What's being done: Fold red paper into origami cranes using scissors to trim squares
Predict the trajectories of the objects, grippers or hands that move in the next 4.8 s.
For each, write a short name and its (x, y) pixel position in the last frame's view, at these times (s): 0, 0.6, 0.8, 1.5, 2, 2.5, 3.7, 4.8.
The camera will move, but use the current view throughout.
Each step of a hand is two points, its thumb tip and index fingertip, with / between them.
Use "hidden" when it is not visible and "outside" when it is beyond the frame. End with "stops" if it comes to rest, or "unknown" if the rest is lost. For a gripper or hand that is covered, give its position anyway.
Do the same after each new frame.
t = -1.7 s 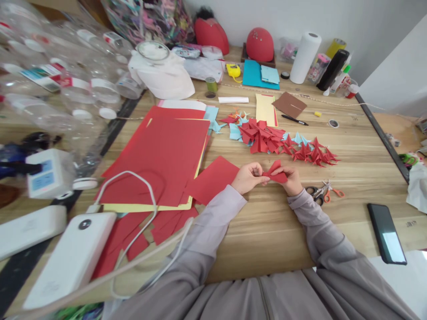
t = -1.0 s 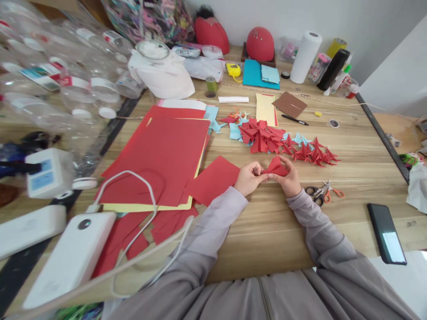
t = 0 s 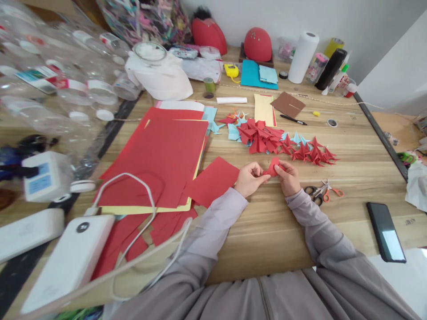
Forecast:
folded red origami paper: (273, 168) (273, 167) (273, 168) (274, 169) (276, 166) (278, 168) (279, 167) (281, 164)
left hand: (273, 176)/(257, 175) (271, 175)/(258, 173) (271, 176)/(256, 174) (270, 176)/(256, 174) (269, 171)/(255, 169) (271, 175)/(258, 172) (270, 171)/(259, 165) (263, 166)/(259, 157)
right hand: (275, 166)/(274, 161) (272, 169)/(276, 160) (272, 170)/(275, 161) (266, 176)/(271, 163) (272, 168)/(276, 160) (268, 172)/(272, 164) (269, 170)/(274, 160) (275, 166)/(279, 159)

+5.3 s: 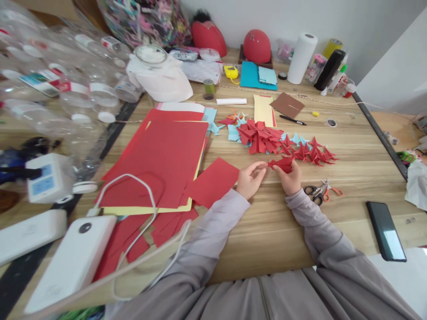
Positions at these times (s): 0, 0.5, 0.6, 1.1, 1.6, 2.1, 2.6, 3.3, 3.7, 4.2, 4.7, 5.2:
folded red origami paper: (282, 165) (258, 163) (253, 164) (257, 167) (256, 168) (259, 172) (259, 173) (260, 175) (259, 175) (262, 170) (263, 172) (263, 174)
left hand: (267, 169)/(266, 164) (270, 170)/(263, 160) (263, 165)/(259, 161) (266, 170)/(262, 167) (267, 172)/(264, 169) (268, 177)/(265, 173) (267, 175)/(267, 170) (270, 177)/(267, 176) (269, 177)/(266, 175) (266, 172)/(265, 168) (267, 174)/(267, 171) (267, 175)/(269, 171)
right hand: (274, 165)/(281, 157) (264, 180)/(264, 161) (263, 181)/(262, 164) (268, 171)/(269, 168) (267, 175)/(269, 170) (267, 176)/(269, 175) (267, 176)/(268, 172) (267, 177)/(269, 177) (268, 176)/(270, 176) stops

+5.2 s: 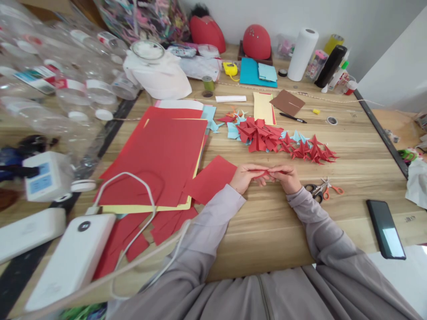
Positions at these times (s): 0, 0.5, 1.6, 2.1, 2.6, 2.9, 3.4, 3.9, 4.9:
left hand: (267, 173)/(269, 170) (249, 161)/(259, 157) (271, 178)/(270, 172) (270, 176)/(269, 171) (269, 176)/(269, 174) stops

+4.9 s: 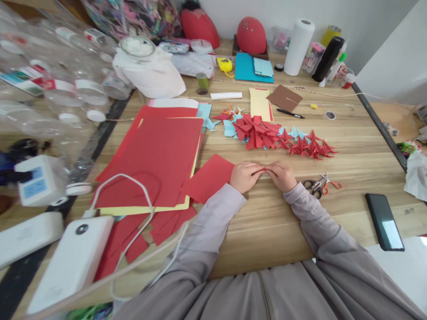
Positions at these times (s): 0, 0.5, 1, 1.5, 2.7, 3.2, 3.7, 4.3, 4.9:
folded red origami paper: (265, 169) (265, 169) (265, 169) (264, 170) (261, 179) (260, 181) (264, 173) (265, 172) (267, 169)

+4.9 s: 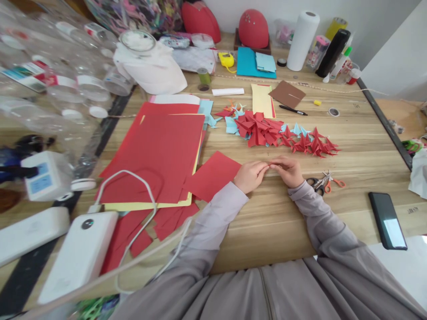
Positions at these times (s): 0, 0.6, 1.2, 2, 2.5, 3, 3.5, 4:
folded red origami paper: (269, 166) (269, 167) (270, 171) (272, 177) (276, 166) (271, 162) (272, 155) (274, 156)
left hand: (268, 167)/(269, 171) (264, 170)/(264, 171) (258, 177)/(262, 177) (270, 178)/(273, 177) (274, 167)/(280, 169) (276, 162)/(282, 161) (273, 154)/(279, 155) (274, 157)/(282, 158)
right hand: (270, 167)/(268, 163) (272, 169)/(267, 169) (270, 174)/(265, 176) (278, 178)/(270, 178) (280, 165)/(275, 168) (283, 161)/(276, 163) (279, 156)/(276, 153) (280, 155)/(277, 159)

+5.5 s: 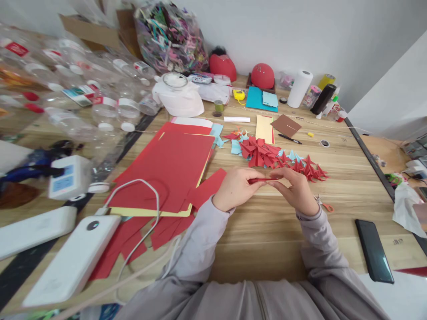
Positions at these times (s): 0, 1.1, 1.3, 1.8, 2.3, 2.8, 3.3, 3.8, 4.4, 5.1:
folded red origami paper: (262, 180) (261, 180) (263, 182) (264, 179) (259, 179) (261, 179) (261, 183) (260, 189) (259, 188) (262, 183)
left hand: (266, 181)/(270, 181) (265, 181)/(267, 181) (267, 182)/(267, 185) (266, 180)/(269, 180) (270, 182)/(268, 181) (265, 191)/(269, 171) (263, 190)/(269, 177) (261, 186)/(270, 184) (263, 184)/(266, 185) (257, 176)/(266, 174)
right hand: (270, 182)/(268, 177) (269, 183)/(265, 181) (271, 184)/(265, 183) (269, 183)/(267, 180) (271, 182)/(266, 183) (274, 180)/(270, 184) (273, 182)/(271, 187) (271, 190)/(267, 189) (272, 190)/(267, 190) (275, 187)/(269, 186)

